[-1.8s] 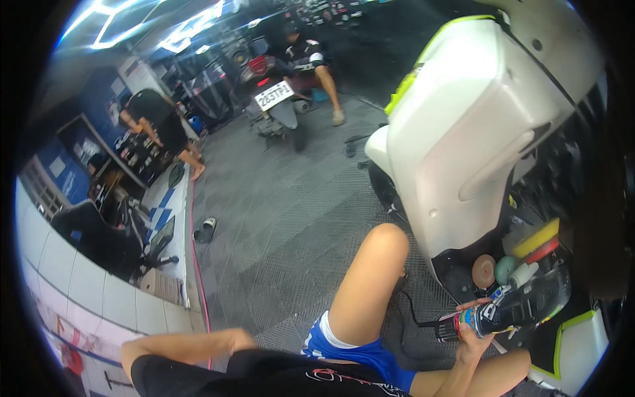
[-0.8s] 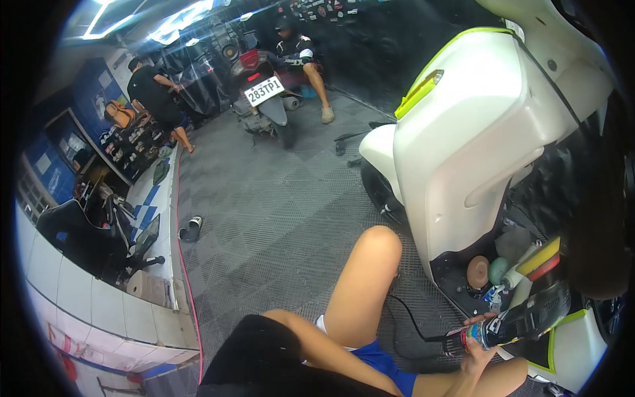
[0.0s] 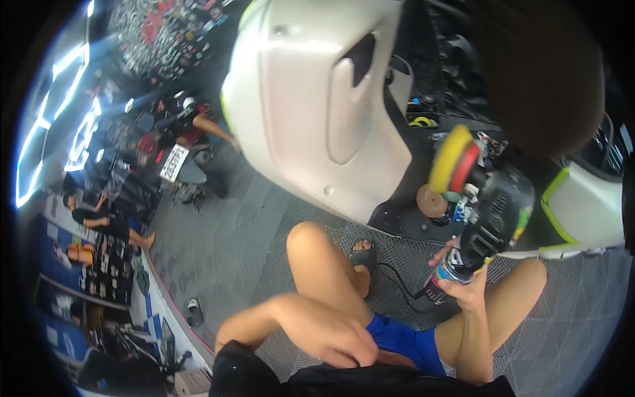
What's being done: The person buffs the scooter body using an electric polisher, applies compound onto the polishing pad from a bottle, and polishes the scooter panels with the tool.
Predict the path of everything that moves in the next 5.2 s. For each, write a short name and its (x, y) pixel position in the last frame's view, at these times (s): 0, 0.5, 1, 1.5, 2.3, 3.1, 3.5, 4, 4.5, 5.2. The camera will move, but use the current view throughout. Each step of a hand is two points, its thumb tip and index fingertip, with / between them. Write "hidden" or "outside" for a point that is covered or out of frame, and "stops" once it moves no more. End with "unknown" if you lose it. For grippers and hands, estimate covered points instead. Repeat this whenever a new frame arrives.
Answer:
black stickered electric polisher with yellow pad: (486, 223) (437, 198) (420, 184) (409, 181) (438, 134) (416, 166) (421, 129) (413, 148) (434, 105) (425, 159)
left hand: (352, 374)/(357, 370) (427, 232)/(433, 209) (418, 195)/(414, 194) (426, 214)/(404, 178) (480, 179)/(465, 151) (434, 200)/(426, 183) (434, 163)/(433, 143) (426, 184)/(424, 159) (454, 146)/(449, 124) (451, 178)/(443, 172)
right hand: (438, 284)/(452, 242) (409, 269)/(417, 242) (393, 254)/(398, 229) (382, 244)/(395, 213) (445, 224)/(458, 193) (397, 230)/(405, 211) (391, 181)/(414, 160) (388, 200)/(410, 173) (402, 170)/(422, 144) (421, 219)/(417, 208)

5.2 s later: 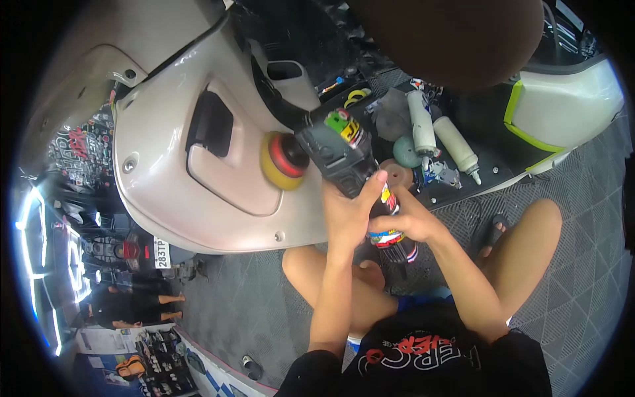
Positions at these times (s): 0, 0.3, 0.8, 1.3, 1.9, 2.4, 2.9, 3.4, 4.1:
black stickered electric polisher with yellow pad: (347, 164) (371, 177) (378, 182) (381, 178) (376, 221) (373, 225) (335, 242) (307, 240) (243, 232)
left hand: (382, 172)/(372, 167) (402, 185)/(387, 177) (402, 194)/(390, 185) (404, 191)/(391, 184) (395, 247)/(382, 227) (390, 256)/(376, 231) (368, 278)/(351, 240) (351, 287)/(340, 241) outside
right hand: (372, 226)/(367, 212) (389, 229)/(382, 213) (386, 237)/(385, 230) (388, 234)/(386, 228) (375, 276)/(377, 260) (370, 280)/(372, 263) (350, 286)/(349, 247) (329, 289)/(328, 240) (365, 358)/(362, 254)

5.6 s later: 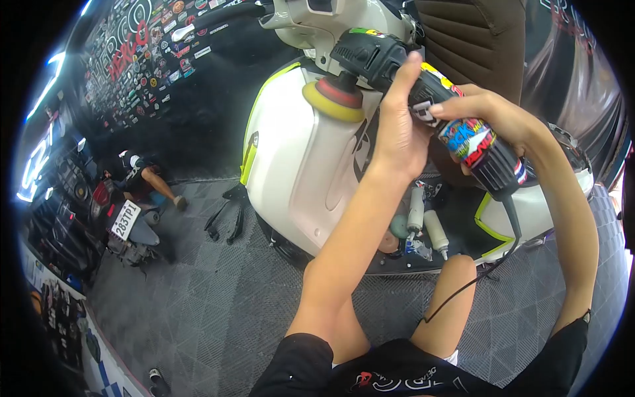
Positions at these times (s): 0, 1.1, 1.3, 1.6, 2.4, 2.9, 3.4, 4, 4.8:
black stickered electric polisher with yellow pad: (405, 77) (404, 81) (421, 105) (399, 72) (371, 188) (358, 234) (372, 267) (379, 243) (372, 196)
left hand: (405, 55)/(433, 69) (403, 68)/(427, 81) (435, 106)/(444, 113) (391, 55)/(418, 64) (408, 216)/(398, 197) (390, 250)/(378, 227) (391, 279)/(383, 271) (396, 258)/(388, 247) (390, 219)/(382, 203)
right hand: (432, 108)/(429, 119) (424, 125)/(420, 126) (444, 156)/(438, 151) (424, 114)/(421, 111) (386, 242)/(395, 204) (377, 249)/(377, 228) (377, 296)/(377, 280) (377, 279)/(377, 264) (371, 233)/(380, 216)

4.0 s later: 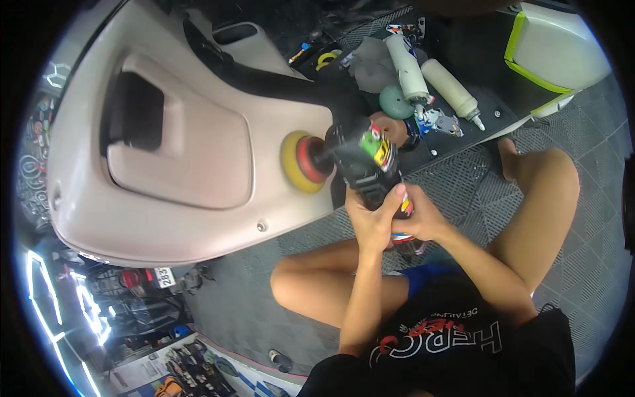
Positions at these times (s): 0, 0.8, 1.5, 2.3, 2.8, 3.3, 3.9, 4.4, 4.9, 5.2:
black stickered electric polisher with yellow pad: (367, 167) (306, 112) (230, 35) (285, 102) (293, 100) (310, 122) (319, 179) (288, 214) (287, 233) (306, 224)
left hand: (403, 185)/(383, 169) (357, 138)/(332, 111) (312, 60)/(294, 21) (343, 133)/(313, 91) (352, 120)/(324, 94) (372, 132)/(345, 121) (372, 201)/(332, 170) (357, 258)/(309, 207) (364, 251)/(325, 205) (378, 230)/(335, 184)
right hand: (388, 224)/(381, 195) (337, 177)/(343, 128) (291, 131)/(307, 46) (322, 169)/(331, 111) (331, 174)/(328, 117) (364, 206)/(349, 168) (348, 239)/(338, 197) (323, 253)/(308, 214) (336, 259)/(325, 219) (353, 251)/(346, 207)

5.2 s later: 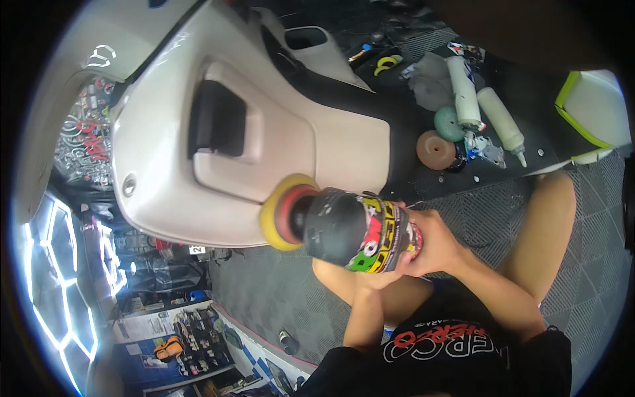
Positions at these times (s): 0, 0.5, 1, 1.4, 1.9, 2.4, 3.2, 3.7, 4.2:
black stickered electric polisher with yellow pad: (355, 232) (394, 192) (416, 152) (387, 69) (366, 61) (363, 74) (376, 88) (365, 80) (373, 89)
left hand: (415, 251)/(387, 205) (434, 217)/(419, 196) (438, 199)/(428, 150) (442, 101)/(428, 66) (416, 85)/(400, 64) (416, 94)/(392, 64) (424, 107)/(412, 76) (419, 96)/(399, 66) (419, 107)/(409, 75)
right hand: (389, 261)/(391, 222) (416, 254)/(411, 219) (427, 225)/(428, 174) (444, 132)/(433, 98) (416, 129)/(406, 106) (417, 130)/(404, 99) (433, 134)/(421, 95) (422, 129)/(407, 92) (429, 132)/(417, 93)

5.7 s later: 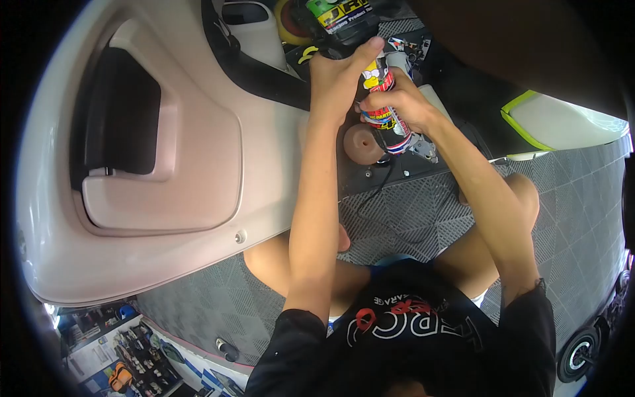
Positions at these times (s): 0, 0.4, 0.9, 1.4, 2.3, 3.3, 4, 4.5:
black stickered electric polisher with yellow pad: (349, 30) (336, 34) (312, 65) (308, 71) (332, 78) (302, 73) (289, 51) (286, 34)
left hand: (378, 44)/(372, 40) (377, 51)/(364, 42) (368, 84)/(349, 54) (365, 89)/(351, 56) (382, 100)/(373, 68) (370, 89)/(350, 47) (360, 67)/(329, 28) (359, 52)/(332, 16)
right hand: (365, 104)/(360, 97) (360, 117)/(353, 101) (363, 123)/(353, 86) (367, 119)/(357, 73) (385, 130)/(379, 88) (369, 115)/(356, 69) (349, 105)/(336, 56) (344, 96)/(332, 49)

